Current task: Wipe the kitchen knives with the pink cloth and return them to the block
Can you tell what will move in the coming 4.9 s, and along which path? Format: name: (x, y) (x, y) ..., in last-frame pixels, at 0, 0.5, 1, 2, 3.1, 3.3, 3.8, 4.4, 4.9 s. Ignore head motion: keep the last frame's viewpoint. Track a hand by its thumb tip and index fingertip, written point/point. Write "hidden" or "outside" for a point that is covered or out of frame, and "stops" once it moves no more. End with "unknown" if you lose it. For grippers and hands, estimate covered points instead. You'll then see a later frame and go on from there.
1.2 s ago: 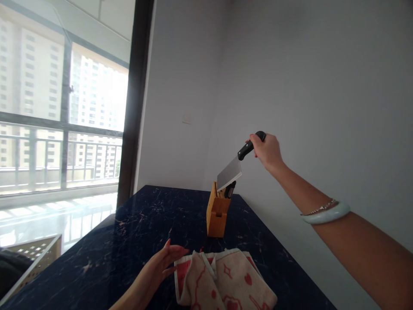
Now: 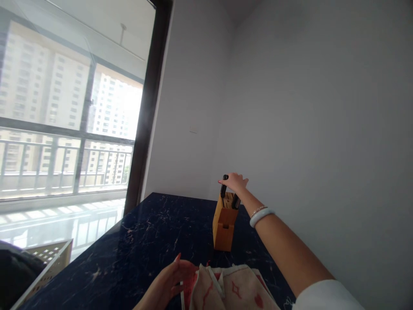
small black-handled knife: (234, 201) (236, 198) (245, 166) (188, 266) (199, 269) (201, 286) stops
pink patterned cloth: (229, 289) (229, 289) (229, 289) (229, 289) (253, 297) (251, 298) (251, 301) (250, 297) (253, 298)
left hand: (180, 255)/(193, 265) (179, 259)/(191, 264) (181, 263)/(189, 263) (197, 276)/(205, 276) (188, 280)/(189, 291) (193, 294)/(197, 300) (190, 291)/(193, 301) (191, 291)/(193, 305) (191, 291)/(192, 304)
right hand: (218, 180)/(226, 182) (233, 196)/(237, 194) (245, 152)/(247, 154) (207, 280)/(207, 277) (221, 266)/(220, 270) (211, 277)/(209, 280) (213, 277)/(207, 274) (215, 280)/(208, 274) (213, 282)/(206, 283)

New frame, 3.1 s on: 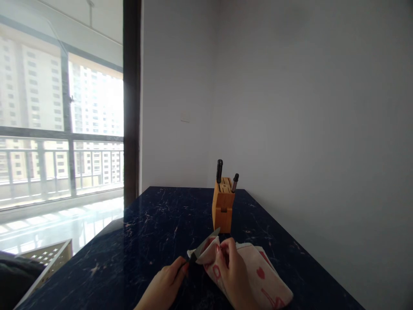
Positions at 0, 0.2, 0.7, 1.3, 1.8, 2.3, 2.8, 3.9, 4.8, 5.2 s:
small black-handled knife: (197, 253) (200, 269) (198, 268) (198, 267) (198, 269) (198, 269) (198, 268) (200, 266) (198, 262) (197, 263)
left hand: (187, 265)/(189, 274) (193, 277)/(197, 282) (190, 274)/(194, 283) (190, 275)/(194, 286) (191, 274)/(193, 286) (190, 274)/(193, 285) (190, 274)/(193, 284) (191, 274)/(193, 286) (189, 274)/(193, 280) (191, 272)/(195, 279)
right hand: (219, 248)/(218, 252) (210, 259)/(208, 262) (212, 259)/(206, 257) (214, 261)/(207, 257) (213, 264)/(206, 265) (216, 260)/(210, 259) (215, 263)/(208, 261) (220, 254)/(216, 254) (214, 259)/(210, 253) (211, 261)/(206, 261)

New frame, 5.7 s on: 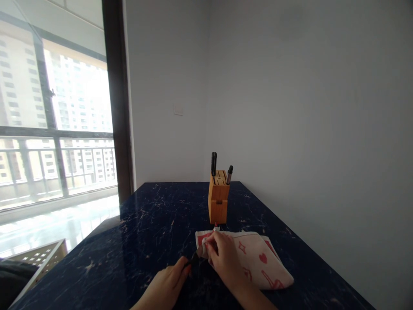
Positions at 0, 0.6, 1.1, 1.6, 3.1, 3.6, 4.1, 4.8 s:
small black-handled knife: (197, 255) (196, 247) (197, 254) (198, 256) (197, 251) (198, 253) (188, 237) (195, 248)
left hand: (187, 266)/(191, 267) (187, 259)/(189, 271) (187, 267)/(191, 271) (188, 267)/(190, 274) (188, 265)/(191, 269) (189, 268)/(194, 267) (185, 255)/(185, 256) (185, 263)/(188, 257)
right hand: (212, 244)/(208, 246) (226, 227)/(225, 230) (209, 248)/(206, 250) (210, 248)/(206, 249) (208, 254)/(201, 255) (207, 255)/(200, 256) (211, 249)/(204, 249) (214, 243)/(209, 242)

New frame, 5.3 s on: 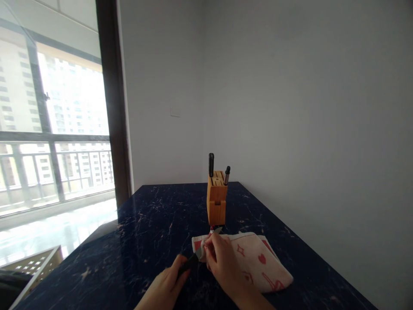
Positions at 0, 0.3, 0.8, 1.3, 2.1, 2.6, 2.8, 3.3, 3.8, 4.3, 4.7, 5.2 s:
small black-handled knife: (198, 255) (198, 254) (199, 254) (195, 249) (196, 255) (196, 257) (190, 245) (196, 256) stops
pink patterned cloth: (247, 261) (252, 260) (253, 260) (254, 260) (247, 259) (246, 260) (246, 260) (247, 262) (251, 259) (247, 259) (247, 259) (244, 252)
left hand: (187, 270)/(190, 267) (186, 271)/(190, 269) (186, 272)/(189, 272) (184, 266)/(188, 263) (185, 268)/(189, 268) (186, 271)/(189, 271) (184, 260)/(187, 259) (187, 271)/(190, 267) (187, 271)/(189, 272) (188, 270)/(190, 268) stops
right hand: (211, 245)/(206, 247) (220, 235)/(216, 237) (223, 231)/(220, 232) (226, 228)/(223, 231) (205, 257)/(199, 256) (205, 256)/(199, 256) (206, 258)/(199, 259) (204, 256)/(199, 257) (220, 233)/(218, 235) (205, 253)/(200, 255) (206, 255)/(201, 256) (209, 249)/(204, 250)

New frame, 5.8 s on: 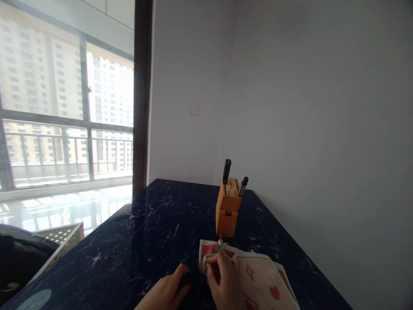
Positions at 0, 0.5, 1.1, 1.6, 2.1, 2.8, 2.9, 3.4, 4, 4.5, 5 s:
small black-handled knife: (201, 267) (200, 265) (199, 264) (197, 268) (198, 265) (196, 253) (195, 253) (194, 254) (193, 252) (199, 259) (199, 258)
left hand: (188, 285)/(190, 281) (187, 281)/(192, 276) (185, 279)/(191, 275) (183, 280)/(190, 275) (184, 283)/(188, 276) (185, 271)/(189, 268) (185, 270)/(189, 268) (187, 271)/(190, 269) (186, 269)/(189, 267) (189, 276)/(192, 275) (190, 273)/(195, 272)
right hand: (213, 265)/(209, 267) (210, 270)/(205, 271) (208, 269)/(203, 270) (206, 271)/(201, 271) (205, 270)/(201, 270) (205, 283)/(205, 260) (205, 283)/(206, 261) (198, 286)/(204, 264) (194, 287)/(202, 272) (196, 284)/(204, 273) (204, 280)/(206, 278)

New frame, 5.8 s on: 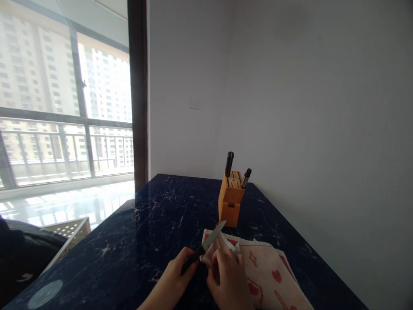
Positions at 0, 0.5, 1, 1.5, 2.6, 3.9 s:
small black-handled knife: (204, 246) (199, 242) (197, 241) (192, 239) (196, 244) (206, 249)
pink patterned cloth: (256, 270) (258, 271) (258, 273) (258, 279) (265, 285) (259, 274)
left hand: (197, 263)/(200, 263) (197, 257)/(195, 259) (195, 257)/(193, 259) (194, 254)/(191, 255) (194, 251)/(197, 261) (199, 261)/(201, 273)
right hand: (215, 266)/(211, 259) (217, 260)/(212, 255) (217, 261)/(213, 260) (215, 264)/(211, 262) (219, 252)/(220, 255) (217, 252)/(212, 251)

